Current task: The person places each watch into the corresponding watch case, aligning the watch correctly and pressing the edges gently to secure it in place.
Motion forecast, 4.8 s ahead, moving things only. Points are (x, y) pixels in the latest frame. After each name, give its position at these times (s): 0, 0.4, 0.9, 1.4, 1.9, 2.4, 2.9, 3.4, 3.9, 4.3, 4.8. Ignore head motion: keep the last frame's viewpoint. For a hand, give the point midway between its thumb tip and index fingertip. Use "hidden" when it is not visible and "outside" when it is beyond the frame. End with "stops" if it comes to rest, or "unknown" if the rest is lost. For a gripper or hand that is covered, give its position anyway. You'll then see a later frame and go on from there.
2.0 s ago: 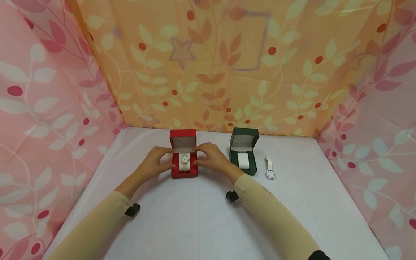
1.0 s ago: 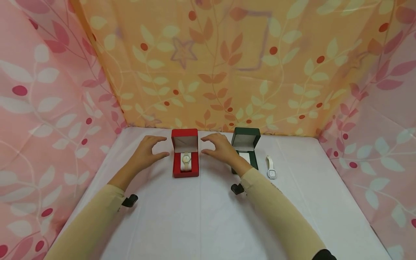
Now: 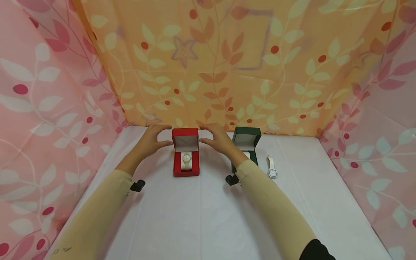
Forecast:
left hand: (170, 136) (171, 135) (172, 134) (172, 136) (172, 139) (172, 143) (172, 147) (172, 149) (172, 152) (172, 153) (172, 156)
right hand: (198, 134) (196, 132) (195, 133) (195, 136) (195, 139) (195, 142) (196, 145) (195, 148) (195, 150) (196, 151) (196, 154)

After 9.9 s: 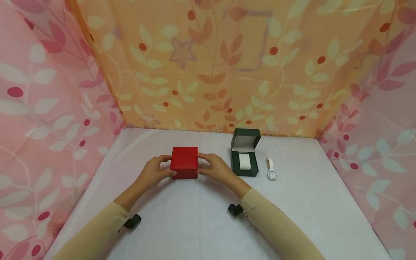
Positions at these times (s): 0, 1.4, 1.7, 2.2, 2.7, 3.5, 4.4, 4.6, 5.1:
left hand: (173, 165) (191, 161) (198, 160) (213, 162) (225, 163) (237, 161) (243, 161) stops
right hand: (196, 164) (222, 166) (228, 166) (241, 165) (251, 163) (266, 161) (276, 164) (276, 166) (276, 170)

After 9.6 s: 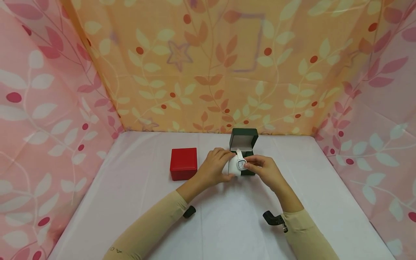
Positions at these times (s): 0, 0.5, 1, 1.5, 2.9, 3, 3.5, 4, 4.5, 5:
white watch with silver square face: (242, 164) (240, 163) (237, 159) (236, 157) (234, 156) (233, 156) (233, 160) stops
white watch cushion: (234, 167) (233, 165) (232, 163) (229, 161) (227, 159) (227, 159) (227, 161) stops
left hand: (234, 166) (233, 165) (231, 163) (230, 162) (227, 159) (227, 159) (227, 162) (229, 163) stops
right hand: (243, 163) (243, 163) (241, 166) (239, 167) (235, 169) (234, 169) (237, 170) (238, 165) stops

